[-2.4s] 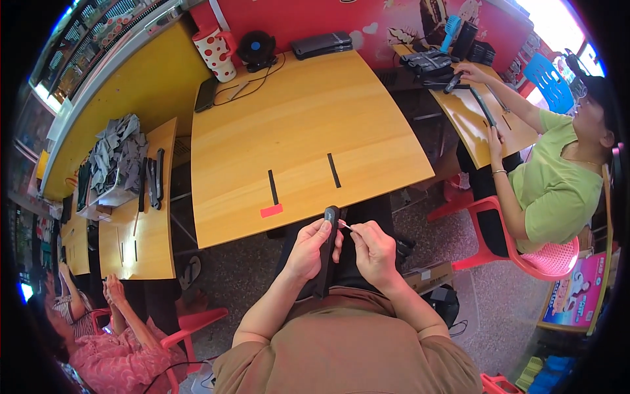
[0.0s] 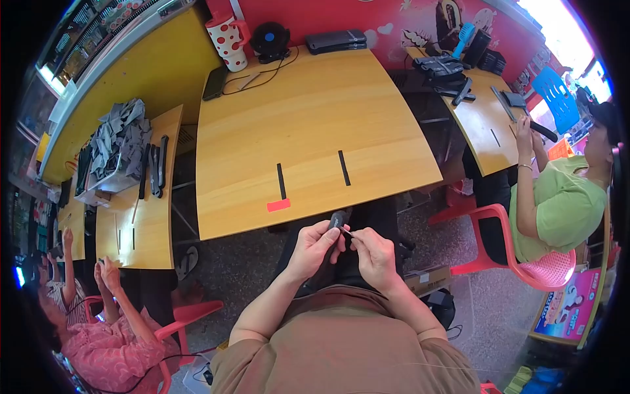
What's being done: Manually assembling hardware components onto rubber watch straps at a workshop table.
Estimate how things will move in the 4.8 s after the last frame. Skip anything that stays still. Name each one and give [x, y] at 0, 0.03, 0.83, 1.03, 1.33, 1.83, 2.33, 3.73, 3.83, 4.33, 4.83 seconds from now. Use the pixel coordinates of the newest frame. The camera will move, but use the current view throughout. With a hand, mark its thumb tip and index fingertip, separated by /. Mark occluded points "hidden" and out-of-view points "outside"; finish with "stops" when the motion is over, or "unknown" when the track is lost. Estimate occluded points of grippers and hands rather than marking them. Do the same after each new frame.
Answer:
grey strap with white logo: [326, 250] [326, 250] [324, 241] [337, 240] [339, 245] [280, 262] [309, 260] [323, 255] [323, 253] [321, 253] [250, 184]
black rubber watch strap: hidden hidden hidden hidden hidden hidden hidden [316, 277] [318, 274] [314, 277] [328, 244]
thin metal hand tool: [349, 233] [349, 234] [345, 239] [345, 239] [344, 239] [342, 238] [341, 238] [338, 244] [335, 248] [333, 247] [373, 287]
left hand: [336, 228]/[348, 228] [337, 229]/[348, 229] [337, 236]/[339, 237] [342, 245]/[341, 245] [338, 251]/[339, 248] [312, 260]/[307, 257] [320, 239]/[332, 237] [328, 242]/[338, 242] [323, 235]/[333, 233] [324, 238]/[336, 236] [209, 154]/[220, 151]
right hand: [355, 238]/[353, 237] [354, 239]/[352, 237] [346, 241]/[349, 218] [350, 240]/[343, 217] [350, 251]/[347, 220] [436, 264]/[449, 219] [346, 244]/[344, 237] [336, 245]/[345, 247] [336, 250]/[346, 250] [330, 250]/[346, 248] [363, 291]/[382, 286]

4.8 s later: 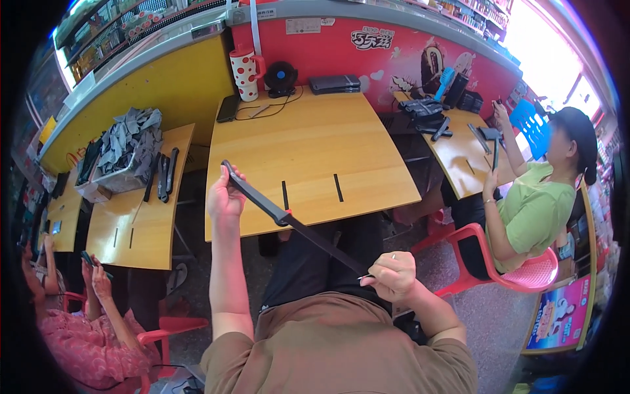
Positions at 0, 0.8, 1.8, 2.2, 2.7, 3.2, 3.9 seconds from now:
grey strap with white logo: [256, 196] [271, 221] [271, 229] [314, 252] [317, 257] [319, 256] [318, 241]
black rubber watch strap: [325, 246] [390, 111] [353, 127] stops
thin metal hand tool: [365, 278] [417, 123] [362, 199] [335, 233] [338, 232] [335, 232] [335, 237]
left hand: [223, 165]/[233, 164] [254, 191]/[267, 189] [259, 194]/[273, 190] [315, 216]/[330, 220] [320, 223]/[335, 226] [322, 225]/[334, 227] [325, 237]/[325, 246]
right hand: [356, 282]/[373, 277] [413, 98]/[414, 102] [375, 153]/[374, 152] [339, 236]/[338, 237] [344, 240]/[347, 241] [343, 243]/[343, 240] [347, 243]/[346, 232]

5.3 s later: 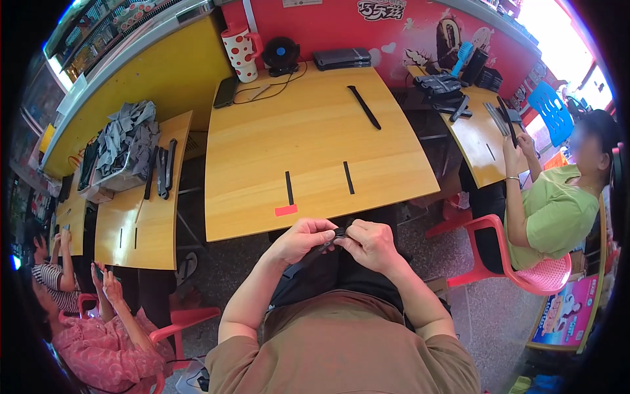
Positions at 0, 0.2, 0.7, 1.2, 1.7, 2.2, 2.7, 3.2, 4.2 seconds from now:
grey strap with white logo: [315, 253] [314, 252] [310, 224] [314, 236] [274, 196] [264, 225] [267, 225] [264, 225] [330, 251]
curled grey-and-black rubber watch strap: hidden hidden [310, 257] [307, 261] [320, 239] [386, 191] [330, 104] [335, 104] [352, 100]
thin metal hand tool: [340, 237] [340, 238] [326, 253] [329, 230] [354, 268] [355, 205] [354, 160] [352, 129] [356, 228]
left hand: [332, 233]/[340, 231] [333, 233]/[341, 234] [303, 200]/[314, 203] [316, 210]/[326, 211] [242, 165]/[254, 165] [248, 183]/[265, 184] [253, 191]/[270, 189] [249, 194]/[268, 191] [335, 215]/[348, 221]
right hand: [340, 239]/[356, 240] [340, 241]/[355, 240] [331, 253]/[344, 257] [332, 237]/[339, 229] [351, 266]/[357, 264] [423, 155]/[429, 157] [351, 125]/[352, 125] [349, 132]/[352, 129] [362, 234]/[359, 229]

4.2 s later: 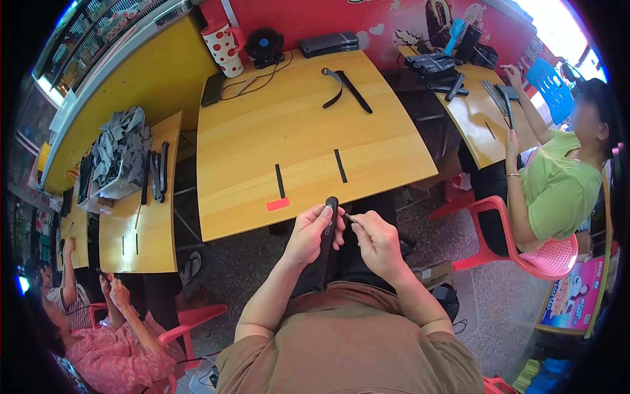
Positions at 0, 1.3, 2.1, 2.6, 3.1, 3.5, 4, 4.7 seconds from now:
grey strap with white logo: [325, 244] [327, 227] [253, 251] [283, 258] [314, 240] [324, 217] [321, 232] [321, 233]
thin metal hand tool: [350, 219] [340, 224] hidden hidden [337, 230] hidden hidden [336, 219]
left hand: [328, 207]/[342, 211] [331, 222]/[337, 230] [320, 240]/[318, 241] [329, 230]/[326, 214] [333, 225]/[339, 224] [328, 205]/[335, 207] [326, 206]/[337, 212] [330, 209]/[338, 218]
right hand: [356, 224]/[353, 220] [351, 232]/[346, 220] [351, 241]/[323, 232] [343, 240]/[341, 231] [345, 233]/[349, 231] [337, 225]/[340, 223] [332, 229]/[348, 219] [336, 223]/[352, 221]

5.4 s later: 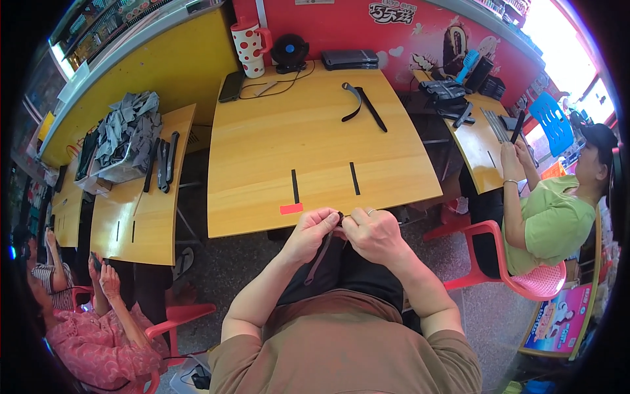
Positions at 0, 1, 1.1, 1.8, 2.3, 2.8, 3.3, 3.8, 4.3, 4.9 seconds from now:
grey strap with white logo: [327, 236] [259, 131] stops
curled grey-and-black rubber watch strap: [359, 100] [359, 100] [359, 100] [359, 100] [361, 97] [347, 101] [359, 91] [348, 106] [348, 106] [355, 101]
black rubber watch strap: [319, 257] [343, 179] [339, 185] [322, 114] [322, 116] [322, 115] [322, 115] [322, 115] [322, 115] [326, 111]
thin metal hand tool: hidden hidden hidden hidden hidden [344, 127] [351, 134] [357, 141] [363, 133] [366, 128]
left hand: [333, 210]/[344, 219] [328, 191]/[339, 186] [332, 202]/[343, 197] [314, 104]/[315, 97] [318, 103]/[314, 91] [329, 94]/[328, 89] [338, 77]/[339, 80] [340, 95]/[337, 93] [342, 98]/[338, 93] [317, 110]/[313, 99]
right hand: [341, 230]/[354, 229] [378, 186]/[392, 189] [374, 180]/[388, 183] [334, 148]/[334, 145] [352, 135]/[348, 129] [344, 128]/[348, 128] [364, 117]/[365, 114] [350, 139]/[350, 138] [356, 128]/[356, 128] [358, 122]/[357, 119]

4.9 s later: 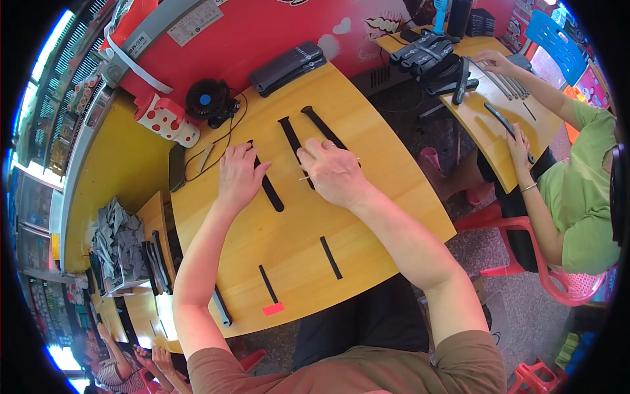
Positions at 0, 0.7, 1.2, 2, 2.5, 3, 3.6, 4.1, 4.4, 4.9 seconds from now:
black rubber watch strap: [330, 135] [330, 135] [330, 135] [330, 135] [335, 138] [327, 144] [342, 143] stops
curled grey-and-black rubber watch strap: [296, 148] [297, 145] [310, 126] [307, 123] [356, 103] [354, 106] stops
black rubber watch strap: [265, 179] [277, 172] [277, 172] [277, 172] [277, 172] [277, 172] [282, 174] [279, 173] [275, 164] [275, 164]
thin metal hand tool: [330, 169] [327, 172] [334, 164] [307, 174] hidden hidden [362, 119] [368, 114] [372, 111] [382, 104]
left hand: [265, 164]/[255, 151] [275, 167]/[264, 150] [197, 256]/[188, 248] [274, 134]/[273, 120] [339, 145]/[328, 127] [333, 157]/[320, 134] [290, 170]/[278, 151] [293, 175]/[281, 153] [323, 160]/[309, 136] [331, 151]/[318, 130]
right hand: [316, 166]/[313, 162] [316, 172]/[311, 167] [320, 161]/[315, 155] [317, 172]/[315, 166] [365, 127]/[355, 125] [365, 132]/[352, 132] [364, 124]/[365, 120] [359, 134]/[361, 123] [367, 121]/[373, 113] [375, 106]/[384, 108]

